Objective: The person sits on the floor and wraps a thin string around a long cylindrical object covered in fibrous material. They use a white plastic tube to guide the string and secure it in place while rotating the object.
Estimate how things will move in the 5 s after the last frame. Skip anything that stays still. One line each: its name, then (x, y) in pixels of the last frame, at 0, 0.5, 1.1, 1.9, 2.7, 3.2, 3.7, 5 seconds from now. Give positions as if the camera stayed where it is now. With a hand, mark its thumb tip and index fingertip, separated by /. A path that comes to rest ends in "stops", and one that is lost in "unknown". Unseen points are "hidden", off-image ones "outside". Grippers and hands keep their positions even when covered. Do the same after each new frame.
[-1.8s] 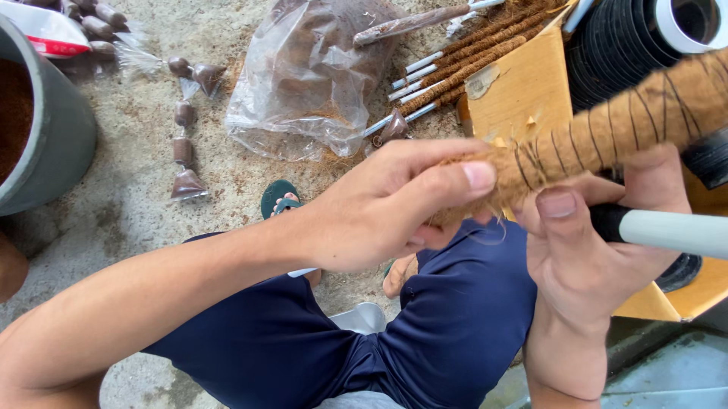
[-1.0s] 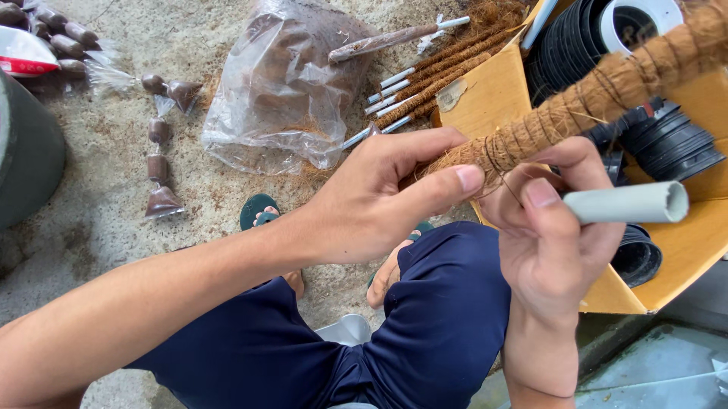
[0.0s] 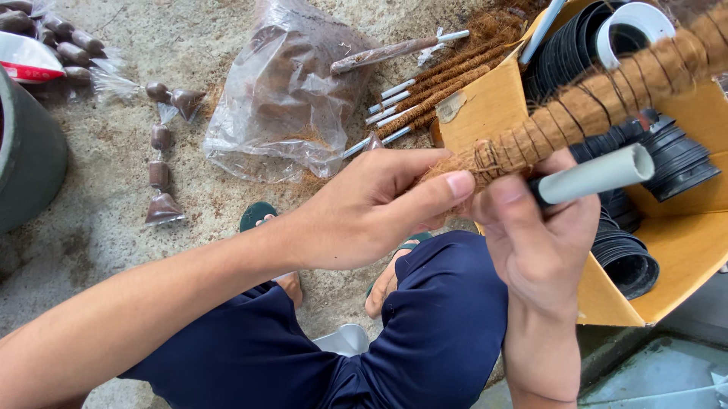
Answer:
coir-wrapped pole: (563, 119) (571, 147) (567, 133) (558, 107) (589, 191) (575, 144) (592, 225) (608, 115)
pale plastic tube wound with black string: (589, 178) (602, 186) (630, 187) (629, 202) (616, 228) (615, 247) (618, 277) (528, 208)
left hand: (466, 180)/(488, 205) (470, 190)/(469, 221) (462, 183)/(474, 230) (473, 171)/(484, 183) (473, 236)/(479, 253) (459, 222)/(464, 245) (461, 261)/(464, 277) (435, 194)/(445, 225)
right hand: (504, 179)/(503, 152) (506, 195)/(498, 164) (549, 208)/(542, 197) (534, 198)/(541, 189) (531, 244)/(511, 199) (519, 227)/(528, 218) (509, 242)/(519, 196) (464, 207)/(468, 154)

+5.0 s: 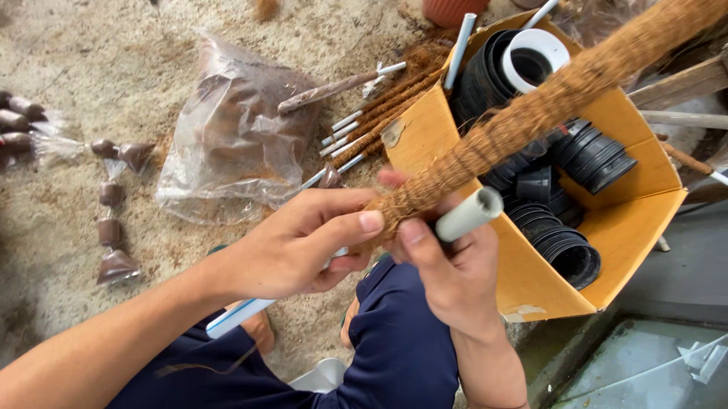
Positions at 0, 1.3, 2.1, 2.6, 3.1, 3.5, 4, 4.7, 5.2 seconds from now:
coir-wrapped pole: (512, 127) (488, 31) (370, 116) (422, 135) (429, 126) (429, 134) (443, 130) (437, 148) (406, 151)
pale plastic tube wound with black string: (464, 217) (472, 130) (426, 187) (443, 192) (498, 178) (464, 188) (453, 199) (471, 243) (473, 206)
left hand: (376, 216)/(393, 244) (407, 176)/(402, 164) (350, 242)/(384, 228) (378, 238)/(418, 253) (391, 236)/(418, 234) (380, 239)/(413, 262) (404, 242)/(403, 224) (383, 274)/(412, 235) (398, 260)/(408, 258)
right hand: (407, 224)/(405, 175) (424, 155)/(434, 152) (400, 223)/(396, 216) (416, 223)/(405, 205) (447, 209)/(447, 204) (426, 228)/(427, 203) (421, 229)/(418, 202) (421, 276)/(402, 241) (430, 238)/(436, 238)

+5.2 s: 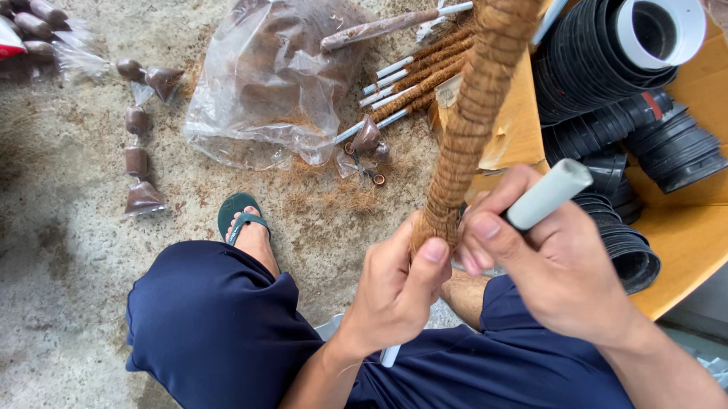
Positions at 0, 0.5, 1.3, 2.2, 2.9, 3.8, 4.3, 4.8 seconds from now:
coir-wrapped pole: (472, 119) (462, 119) (450, 114) (464, 114) (460, 128) (440, 118) (489, 127) (469, 130)
pale plastic tube wound with black string: (544, 198) (538, 195) (509, 179) (480, 175) (498, 168) (510, 168) (543, 143) (538, 147)
left hand: (441, 243)/(451, 240) (425, 245)/(447, 254) (418, 229)/(443, 231) (421, 225)/(429, 202) (413, 232)/(440, 245) (411, 215)/(439, 218) (397, 210)/(427, 185) (459, 263)/(483, 266)
right hand: (485, 226)/(489, 226) (486, 230)/(489, 212) (461, 214)/(453, 199) (440, 214)/(427, 197) (455, 223)/(470, 206) (466, 207)/(463, 201) (489, 179)/(454, 161) (504, 175)/(460, 175)

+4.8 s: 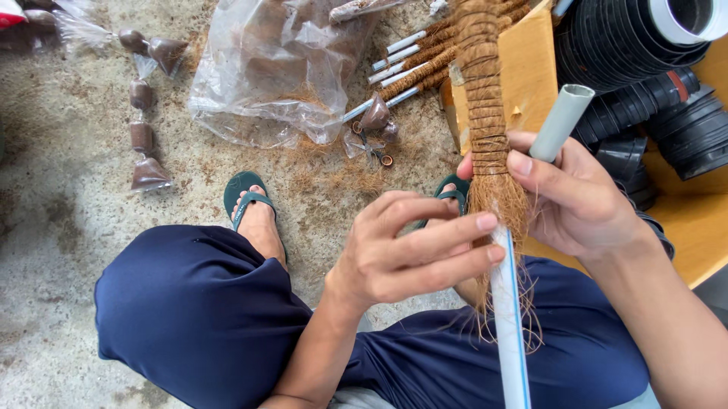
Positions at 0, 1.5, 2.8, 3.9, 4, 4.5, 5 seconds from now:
coir-wrapped pole: (486, 108) (451, 2) (475, 37) (481, 67) (482, 47) (449, 78) (449, 89)
pale plastic tube wound with black string: (557, 127) (501, 40) hidden (546, 77) (538, 100) (492, 163) (491, 187)
left hand: (470, 245)/(495, 248) (413, 177)/(416, 165) (436, 164)/(438, 148) (414, 251)/(424, 223) (413, 275)/(408, 247) (383, 251)/(355, 232) (387, 255)/(357, 244)
right hand: (520, 156)/(473, 156) (456, 70)/(438, 66) (487, 37)/(462, 43) (509, 101)/(478, 90) (498, 141)/(463, 125) (426, 196)/(401, 167) (422, 218)/(410, 198)

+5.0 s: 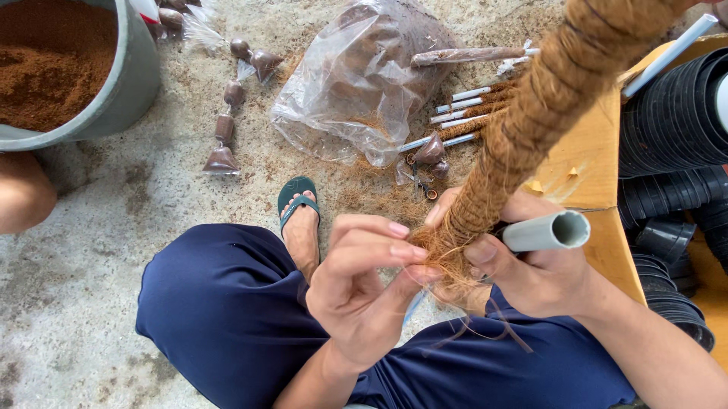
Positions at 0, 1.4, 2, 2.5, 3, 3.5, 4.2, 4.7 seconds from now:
coir-wrapped pole: (523, 136) (526, 126) (511, 133) (508, 141) (504, 145) (495, 136) (485, 135) (501, 136)
pale plastic tube wound with black string: (544, 233) (548, 203) (567, 209) (528, 216) (530, 222) (536, 201) (555, 198) (532, 180)
left hand: (436, 273)/(412, 255) (447, 227)/(409, 202) (458, 267)/(444, 217) (444, 269)/(452, 210) (456, 271)/(458, 203) (445, 234)/(448, 191) (439, 241)/(461, 220) (458, 242)/(452, 203)
right hand: (472, 247)/(460, 228) (481, 219)/(469, 177) (497, 214)/(460, 198) (481, 232)/(457, 226) (472, 237)/(485, 247) (465, 213)/(470, 197) (477, 233)/(493, 226) (466, 213)/(459, 192)

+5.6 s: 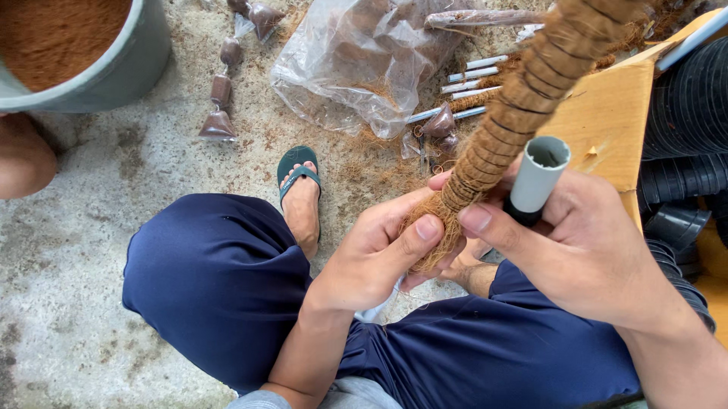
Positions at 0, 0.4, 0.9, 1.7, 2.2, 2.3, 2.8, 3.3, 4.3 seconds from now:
coir-wrapped pole: (518, 114) (507, 106) (583, 116) (530, 93) (490, 85) (485, 86) (499, 98) (485, 97) (513, 93)
pale plastic tube wound with black string: (535, 181) (560, 164) (636, 163) (534, 158) (537, 159) (536, 162) (528, 161) (569, 166) (516, 153)
left hand: (431, 211)/(464, 217) (462, 222)/(467, 188) (479, 241)/(462, 207) (447, 208)/(442, 174) (429, 200)/(424, 189) (425, 200)/(423, 190) (419, 199)/(452, 202) (426, 200)/(443, 203) (461, 213)/(444, 162)
right hand: (478, 220)/(462, 193) (496, 203)/(493, 184) (545, 192)/(522, 152) (476, 188)/(463, 197) (474, 190)/(471, 159) (472, 194)/(475, 168) (459, 198)/(449, 160) (492, 192)/(498, 178) (470, 181)/(464, 158)

